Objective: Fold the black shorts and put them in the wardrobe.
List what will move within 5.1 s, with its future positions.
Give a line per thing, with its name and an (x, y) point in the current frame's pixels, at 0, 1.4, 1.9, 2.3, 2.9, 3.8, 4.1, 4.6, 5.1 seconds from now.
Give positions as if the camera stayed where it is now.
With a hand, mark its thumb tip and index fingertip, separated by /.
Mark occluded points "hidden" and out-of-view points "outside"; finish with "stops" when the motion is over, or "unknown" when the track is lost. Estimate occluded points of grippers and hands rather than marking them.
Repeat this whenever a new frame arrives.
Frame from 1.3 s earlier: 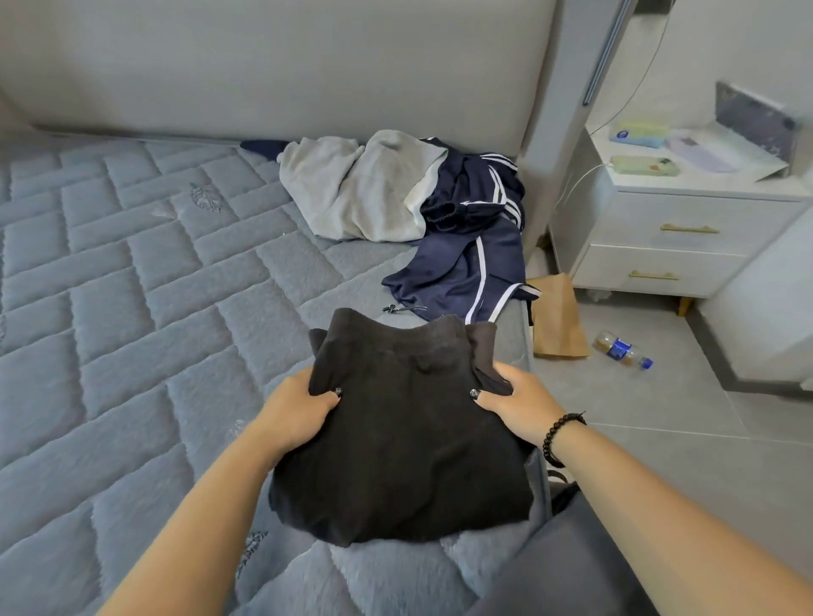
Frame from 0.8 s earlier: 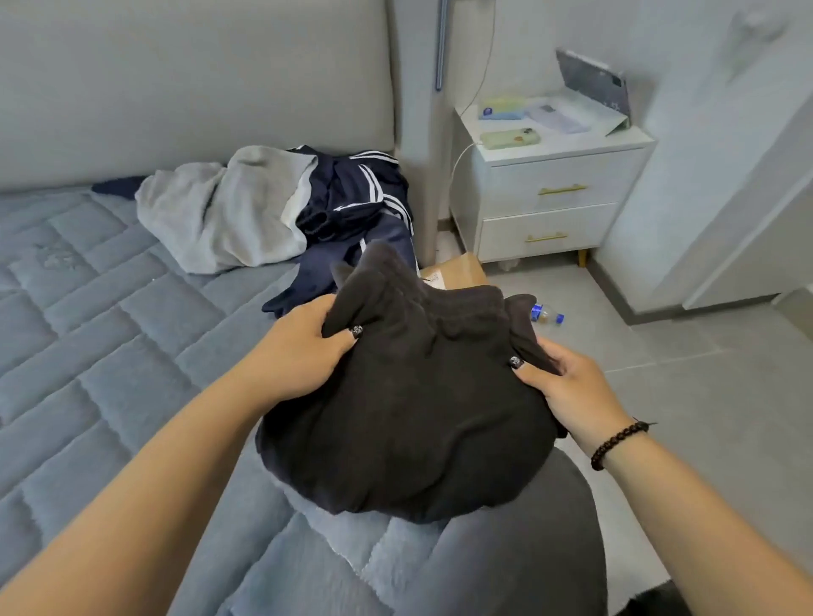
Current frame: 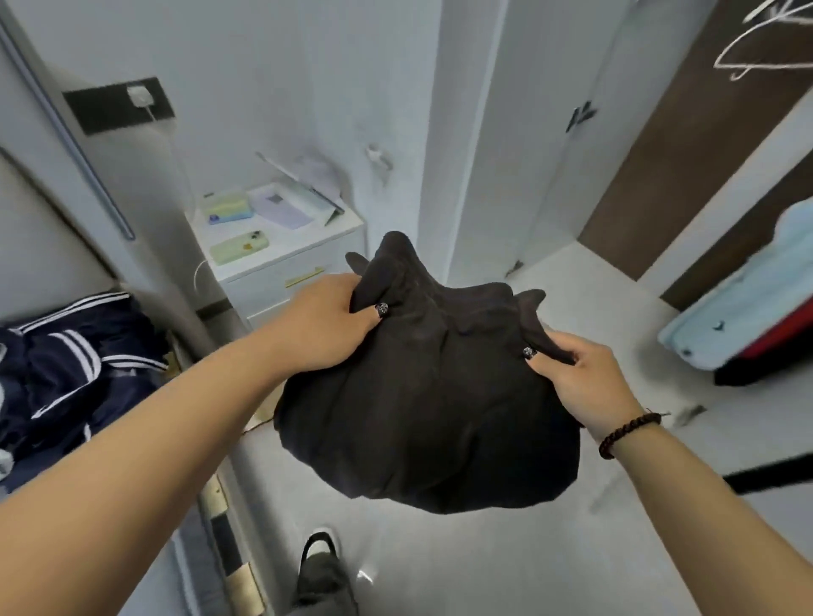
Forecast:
black shorts: (432, 394) outside outside outside outside outside outside outside outside
left hand: (383, 299)/(377, 313) outside outside outside outside outside outside outside outside
right hand: (526, 352)/(513, 337) outside outside outside outside outside outside outside outside

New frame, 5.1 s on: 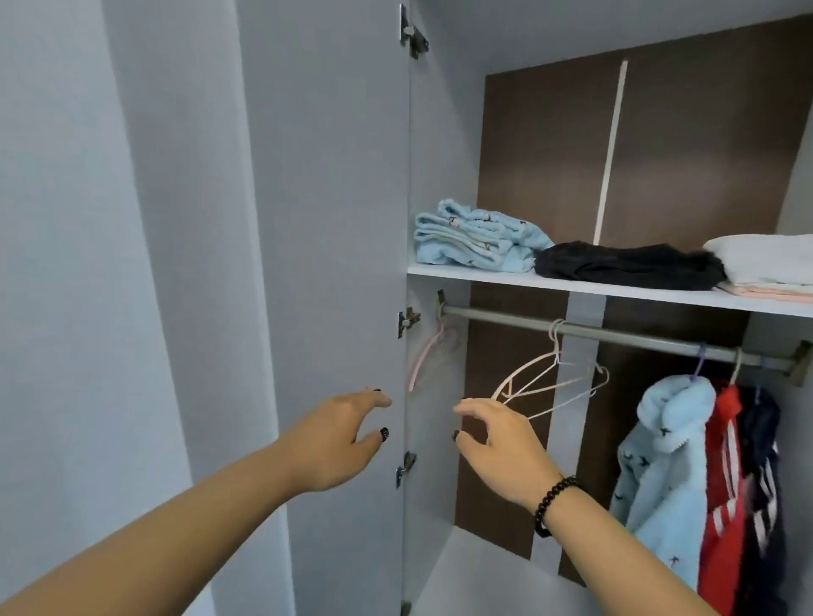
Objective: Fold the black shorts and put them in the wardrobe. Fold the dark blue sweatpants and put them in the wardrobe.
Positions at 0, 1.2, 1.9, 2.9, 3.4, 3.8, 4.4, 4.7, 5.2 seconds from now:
right hand: (452, 430)/(448, 403) outside unknown

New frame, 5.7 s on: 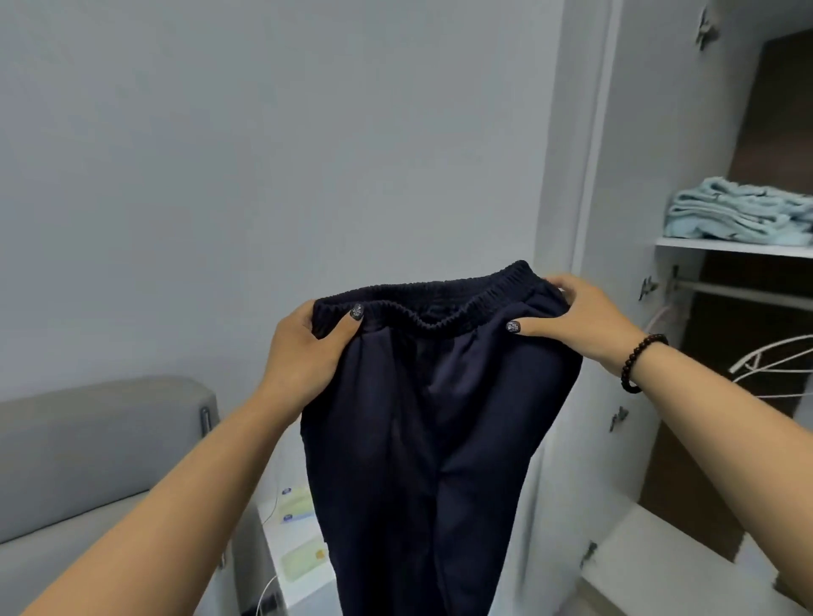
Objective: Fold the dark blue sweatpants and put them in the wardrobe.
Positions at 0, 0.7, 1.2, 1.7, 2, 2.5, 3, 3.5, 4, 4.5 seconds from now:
dark blue sweatpants with white stripes: (426, 457) outside outside outside outside outside outside outside outside (626, 554)
left hand: (357, 308)/(356, 308) (756, 417)/(775, 401) outside outside outside outside outside outside/(797, 412) (765, 495)/(780, 463) (649, 516)/(625, 468)
right hand: (506, 328)/(523, 291) outside outside outside outside outside outside outside (722, 416)/(739, 436) (666, 390)/(673, 391)

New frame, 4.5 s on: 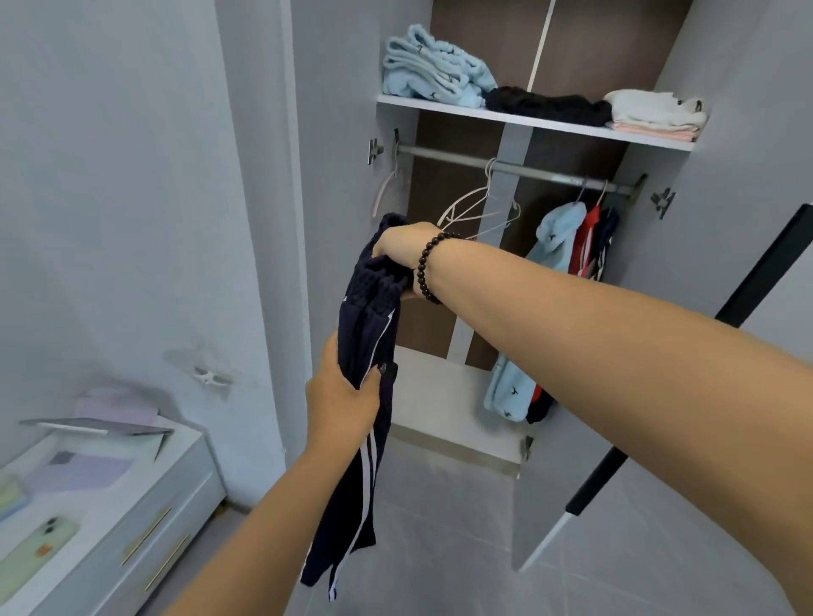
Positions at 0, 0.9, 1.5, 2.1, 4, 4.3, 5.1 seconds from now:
dark blue sweatpants with white stripes: (362, 406) (308, 505) outside outside outside outside outside
left hand: (380, 364)/(357, 328) (287, 532)/(283, 529) outside outside outside outside outside
right hand: (384, 242)/(387, 241) (350, 403)/(357, 412) outside outside outside outside outside

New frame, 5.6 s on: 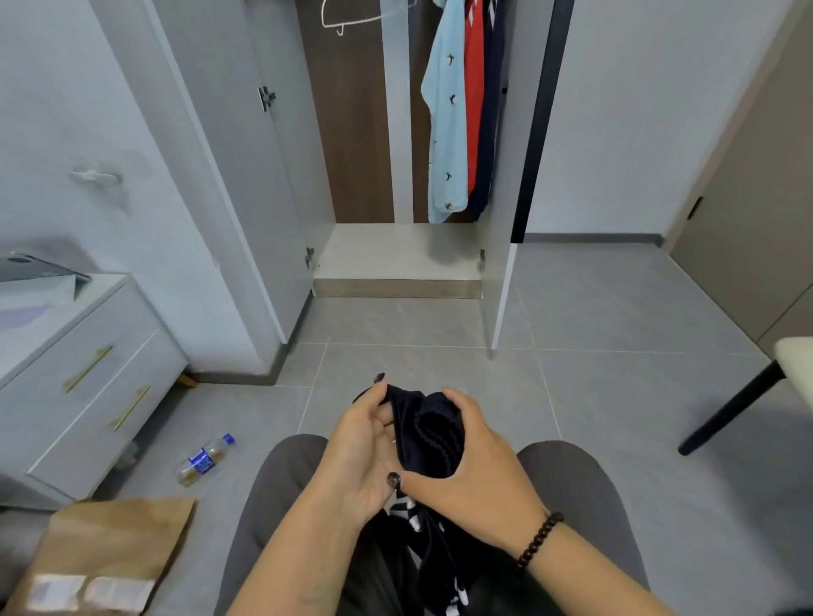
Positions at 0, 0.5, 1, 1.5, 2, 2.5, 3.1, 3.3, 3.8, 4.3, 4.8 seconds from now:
dark blue sweatpants with white stripes: (426, 489) (421, 505) (428, 465) (420, 458) (358, 394) (192, 236) (434, 542) (448, 532) (410, 533) (385, 509) (370, 519)
left hand: (392, 384)/(427, 406) (395, 443)/(419, 434) (356, 373)/(365, 388) (386, 335)/(430, 351) (281, 256)/(343, 266) (227, 296)/(7, 183) outside/(570, 615) outside/(623, 599) (303, 488)/(309, 465) (294, 470)/(297, 493) (249, 485)/(255, 502)
right hand: (396, 478)/(435, 383) (417, 469)/(433, 413) (491, 363)/(493, 336) (398, 349)/(409, 328) (339, 294)/(347, 259) (160, 36)/(191, 21) (645, 462)/(659, 462) (685, 493)/(687, 485) (399, 403)/(393, 395) (304, 393)/(322, 398) (283, 403)/(287, 376)

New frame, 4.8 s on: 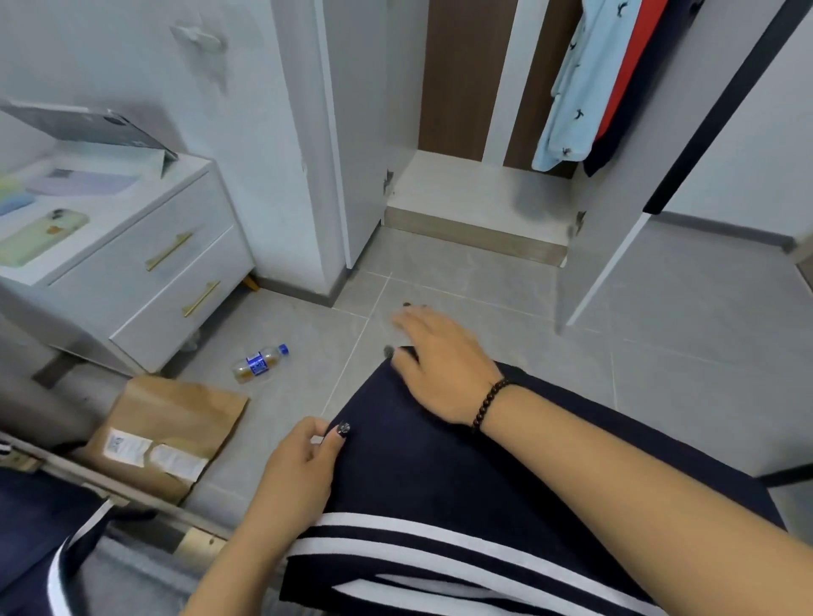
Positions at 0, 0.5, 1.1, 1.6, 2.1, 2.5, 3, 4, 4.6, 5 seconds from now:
dark blue sweatpants with white stripes: (470, 495) (495, 497) (728, 604) (738, 582) (716, 561) (692, 576) (667, 563) (677, 570) (614, 501) (586, 351)
left hand: (340, 421)/(344, 441) (340, 448)/(345, 465) (723, 480)/(735, 471) outside/(811, 485) (759, 595)/(693, 492) (635, 507)/(617, 515) (630, 495)/(603, 454) (615, 510)/(603, 508) (556, 435)/(544, 438) (573, 311)/(538, 306)
right hand: (390, 344)/(392, 314) (488, 469)/(506, 398) (756, 432)/(680, 432) (809, 518)/(787, 517) (776, 564)/(778, 540) (661, 423)/(651, 387) (549, 385)/(561, 386) (732, 498)/(729, 484) (697, 501)/(654, 495) (636, 342)/(631, 340)

